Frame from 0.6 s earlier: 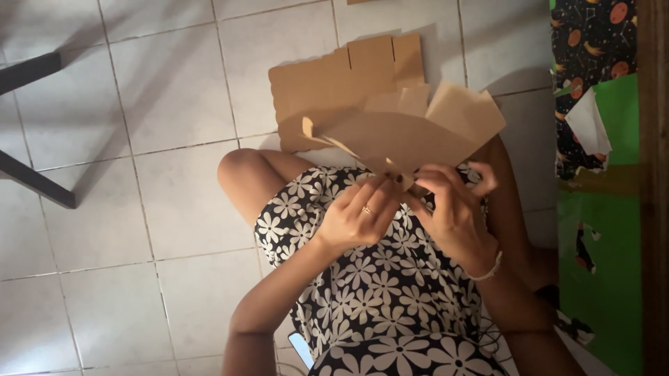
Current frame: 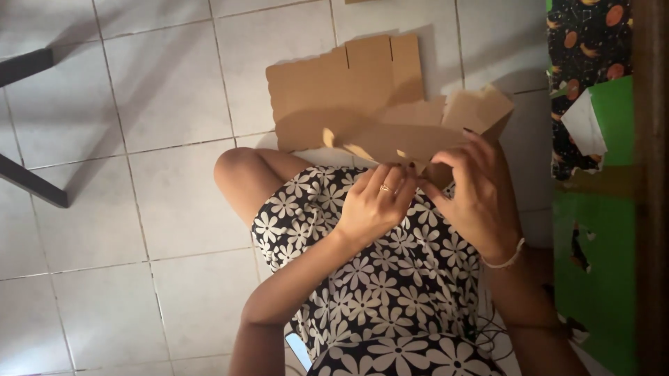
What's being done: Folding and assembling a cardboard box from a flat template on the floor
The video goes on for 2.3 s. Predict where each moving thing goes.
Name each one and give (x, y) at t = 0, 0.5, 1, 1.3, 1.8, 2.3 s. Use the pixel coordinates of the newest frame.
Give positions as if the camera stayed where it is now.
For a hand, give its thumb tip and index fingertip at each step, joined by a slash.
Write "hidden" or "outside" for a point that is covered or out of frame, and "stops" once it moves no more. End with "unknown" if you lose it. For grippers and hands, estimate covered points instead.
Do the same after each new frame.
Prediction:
partly folded brown cardboard box template: (416, 138) (403, 147) (374, 144) (358, 174) stops
left hand: (405, 173)/(408, 176) (398, 184)/(398, 181) (397, 207)/(394, 179) (399, 209)/(392, 191) (405, 226)/(392, 198) (399, 208)/(394, 187)
right hand: (421, 177)/(436, 159) (418, 181)/(426, 171) (404, 206)/(416, 182) (397, 235)/(417, 190) (402, 231)/(417, 201) (404, 221)/(418, 193)

